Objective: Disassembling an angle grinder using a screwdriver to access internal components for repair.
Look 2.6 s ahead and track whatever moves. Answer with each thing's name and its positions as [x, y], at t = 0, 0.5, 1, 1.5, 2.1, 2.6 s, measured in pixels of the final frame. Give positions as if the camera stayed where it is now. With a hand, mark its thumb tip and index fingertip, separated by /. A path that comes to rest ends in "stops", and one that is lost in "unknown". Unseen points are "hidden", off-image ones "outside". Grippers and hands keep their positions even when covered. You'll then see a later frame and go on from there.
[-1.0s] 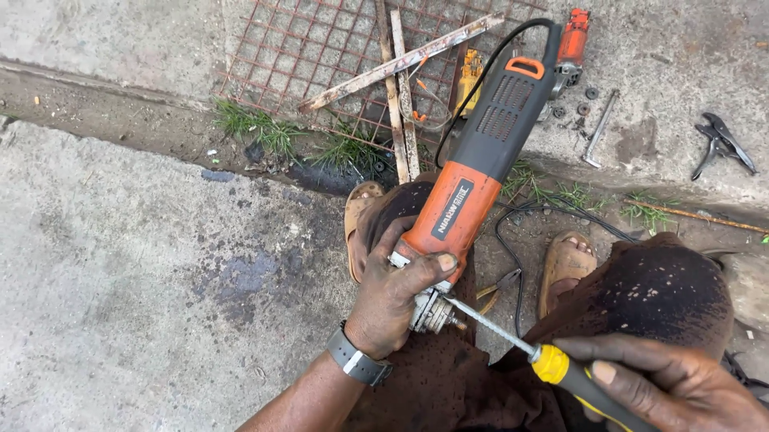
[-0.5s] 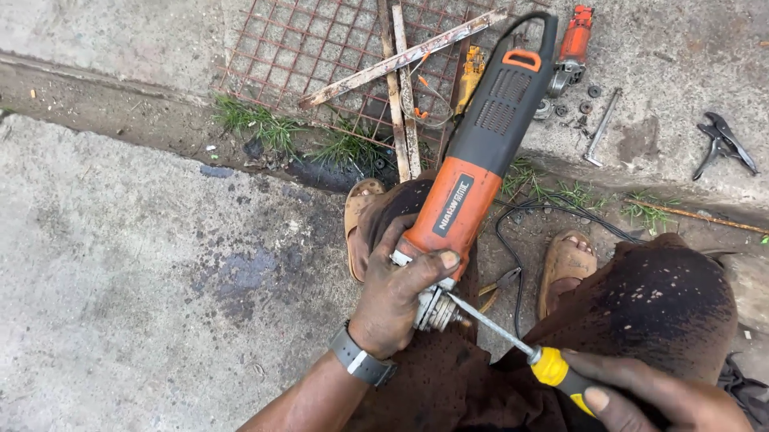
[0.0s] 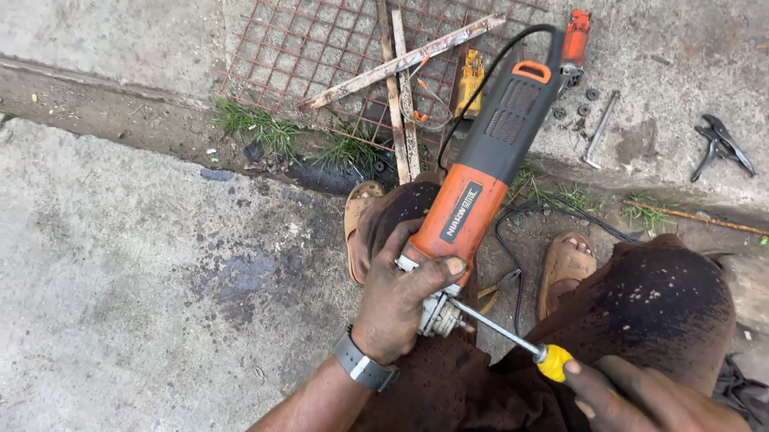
orange and gray angle grinder: [476, 185] [460, 176] [469, 183] [478, 185] [465, 177] [474, 179]
left hand: [447, 265]/[431, 223] [436, 260]/[415, 222] [441, 262]/[422, 221] [451, 267]/[436, 225] [439, 258]/[423, 221] [448, 263]/[429, 224]
right hand: [592, 408]/[581, 370] [591, 409]/[578, 367] [605, 394]/[573, 348] [598, 384]/[569, 363] [593, 396]/[574, 365] [600, 401]/[588, 362]

